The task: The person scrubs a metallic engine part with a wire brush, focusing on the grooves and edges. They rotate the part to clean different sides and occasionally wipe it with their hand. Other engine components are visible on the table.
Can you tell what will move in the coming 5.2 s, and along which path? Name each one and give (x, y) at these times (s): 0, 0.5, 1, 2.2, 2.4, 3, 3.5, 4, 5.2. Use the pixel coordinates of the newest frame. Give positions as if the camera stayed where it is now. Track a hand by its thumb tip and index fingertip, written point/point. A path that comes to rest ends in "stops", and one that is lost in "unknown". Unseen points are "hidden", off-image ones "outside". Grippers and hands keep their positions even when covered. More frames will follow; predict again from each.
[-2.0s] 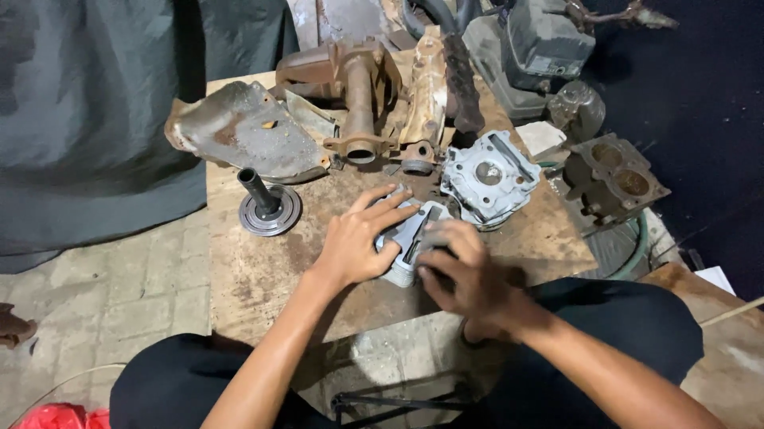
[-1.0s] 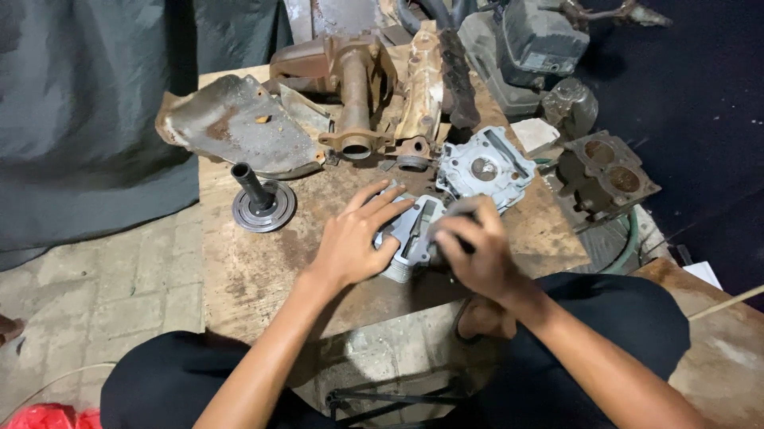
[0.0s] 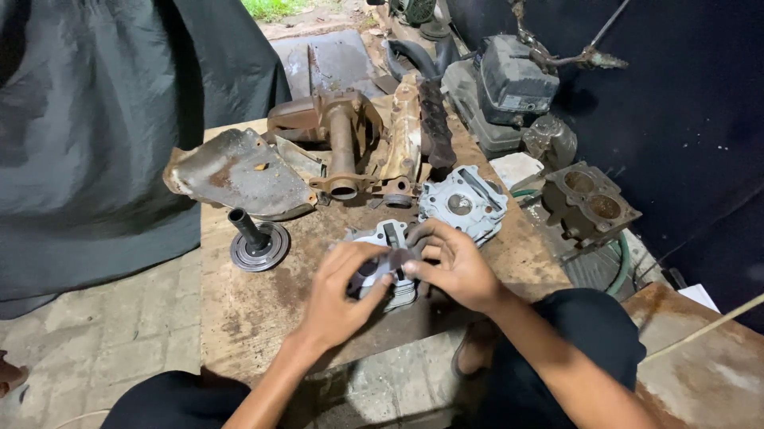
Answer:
small dark piece of sandpaper: (402, 257) (393, 262) (391, 264) (396, 255) (407, 253) (416, 254) (421, 255) (419, 249) (418, 243)
left hand: (390, 277)/(390, 254) (381, 268)/(383, 259) (378, 267)/(378, 259) (375, 270)/(393, 267) (365, 259)/(368, 241) (405, 294)/(388, 234) (404, 296)/(395, 256) (402, 295)/(398, 262) (400, 293)/(400, 275)
right hand: (404, 265)/(405, 242) (407, 260)/(400, 244) (403, 266)/(395, 257) (401, 261)/(395, 252) (409, 256)/(407, 236) (419, 266)/(417, 255) (416, 264)/(419, 259) (412, 255)/(417, 251) (414, 254)/(414, 246)

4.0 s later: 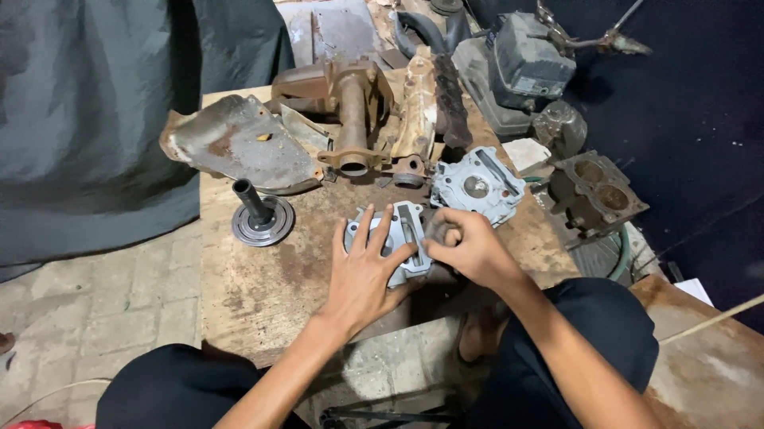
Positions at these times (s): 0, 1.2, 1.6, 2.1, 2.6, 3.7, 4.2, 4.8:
left hand: (416, 282)/(413, 248) (414, 280)/(415, 261) (410, 283)/(415, 262) (412, 280)/(415, 260) (410, 283)/(415, 255) (416, 281)/(403, 248) (413, 283)/(408, 244) (416, 285)/(413, 232)
right hand: (427, 241)/(431, 237) (427, 241)/(428, 232) (435, 252)/(435, 245) (422, 234)/(424, 227) (422, 248)/(418, 237) (424, 241)/(419, 229) (434, 257)/(430, 238) (430, 257)/(426, 234)

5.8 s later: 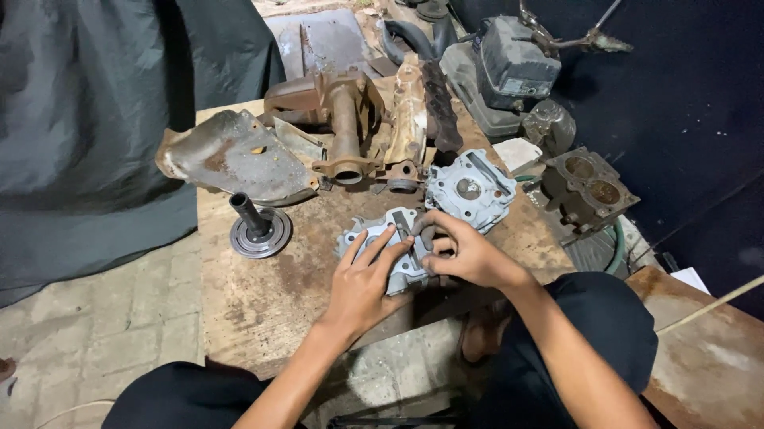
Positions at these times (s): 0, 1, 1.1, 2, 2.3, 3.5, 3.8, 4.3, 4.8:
small dark piece of sandpaper: (423, 244) (445, 251) (430, 262) (411, 274) (417, 274) (421, 260) (421, 256) (417, 274) (410, 282)
left hand: (407, 289)/(408, 242) (391, 295)/(403, 253) (387, 299)/(401, 255) (405, 298)/(401, 237) (404, 300)/(406, 237) (407, 290)/(402, 264) (408, 290)/(404, 260) (410, 292)/(405, 263) (408, 295)/(402, 266)
right hand: (425, 259)/(419, 234) (456, 235)/(442, 245) (431, 261)/(422, 267) (416, 283)/(412, 279) (423, 289)/(415, 284) (419, 274)/(414, 270) (421, 265)/(412, 263) (417, 283)/(420, 275) (414, 292)/(404, 291)

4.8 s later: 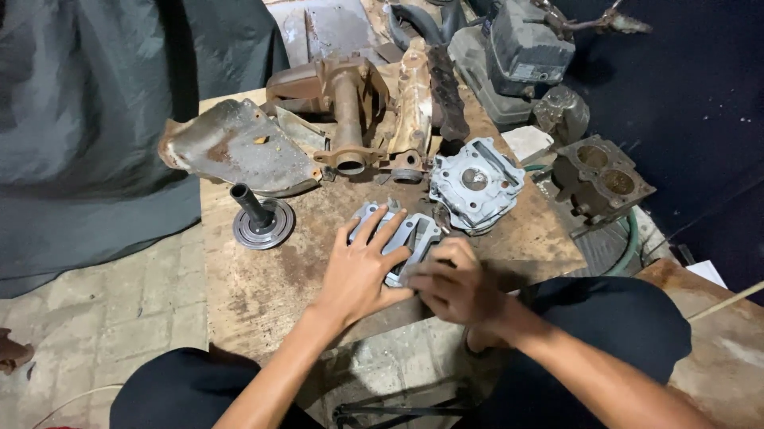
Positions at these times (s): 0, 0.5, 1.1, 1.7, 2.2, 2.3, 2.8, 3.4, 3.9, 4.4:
small dark piece of sandpaper: (412, 274) (416, 266) (418, 257) (419, 257) (427, 252) (420, 264) (426, 249) (420, 258) (414, 271) (420, 259)
left hand: (409, 287)/(403, 258) (409, 286)/(401, 258) (406, 288)/(402, 209) stops
right hand: (415, 284)/(405, 284) (414, 276)/(412, 268) (418, 262)/(409, 266) (417, 264)/(413, 264) (425, 260)/(422, 261) (426, 269)/(421, 271) (422, 259)/(422, 260) (419, 263)/(415, 269) (412, 277)/(406, 281) (427, 265)/(424, 270)

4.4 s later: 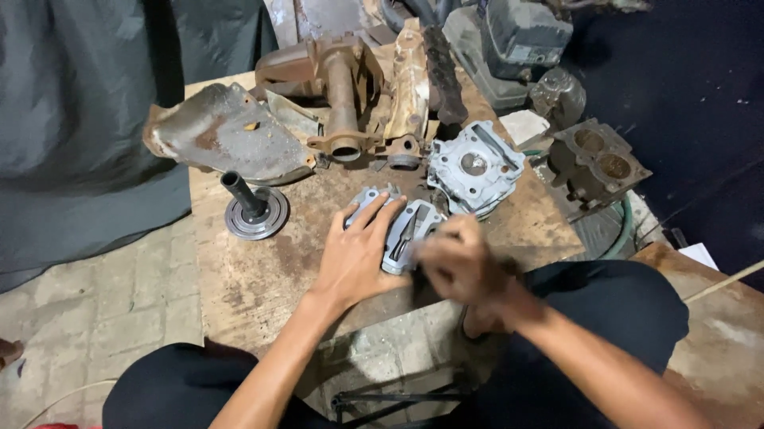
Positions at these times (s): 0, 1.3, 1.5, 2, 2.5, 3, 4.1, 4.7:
right hand: (423, 255)/(421, 261) (410, 270)/(403, 266) (421, 254)/(419, 258) (416, 249)/(412, 252) (408, 273)/(401, 273) (418, 248)/(416, 251) (421, 244)/(419, 246) (421, 253)/(416, 249)

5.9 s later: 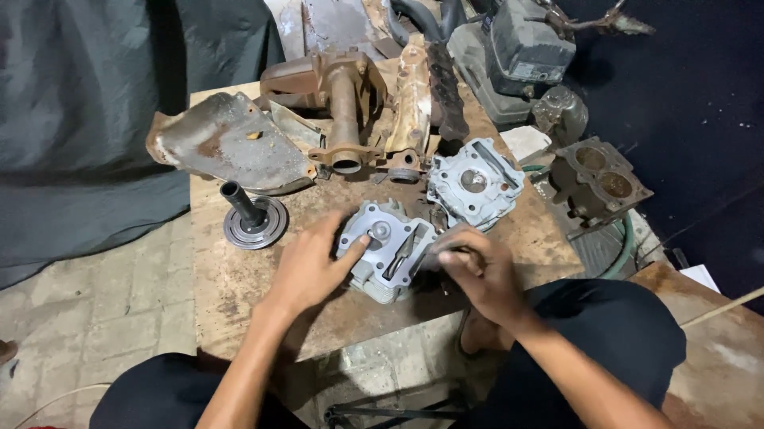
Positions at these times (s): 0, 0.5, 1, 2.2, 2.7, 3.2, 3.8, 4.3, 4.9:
small dark piece of sandpaper: (434, 256) (422, 279) (409, 286) (431, 254) (421, 256) (418, 264) (421, 241) (422, 257) (417, 258)
right hand: (441, 253)/(437, 254) (418, 288)/(417, 282) (405, 299)/(408, 299) (436, 246)/(431, 244) (419, 260)/(416, 246) (420, 278)/(415, 274) (422, 258)/(413, 254) (425, 267)/(413, 263) (417, 271)/(410, 266)

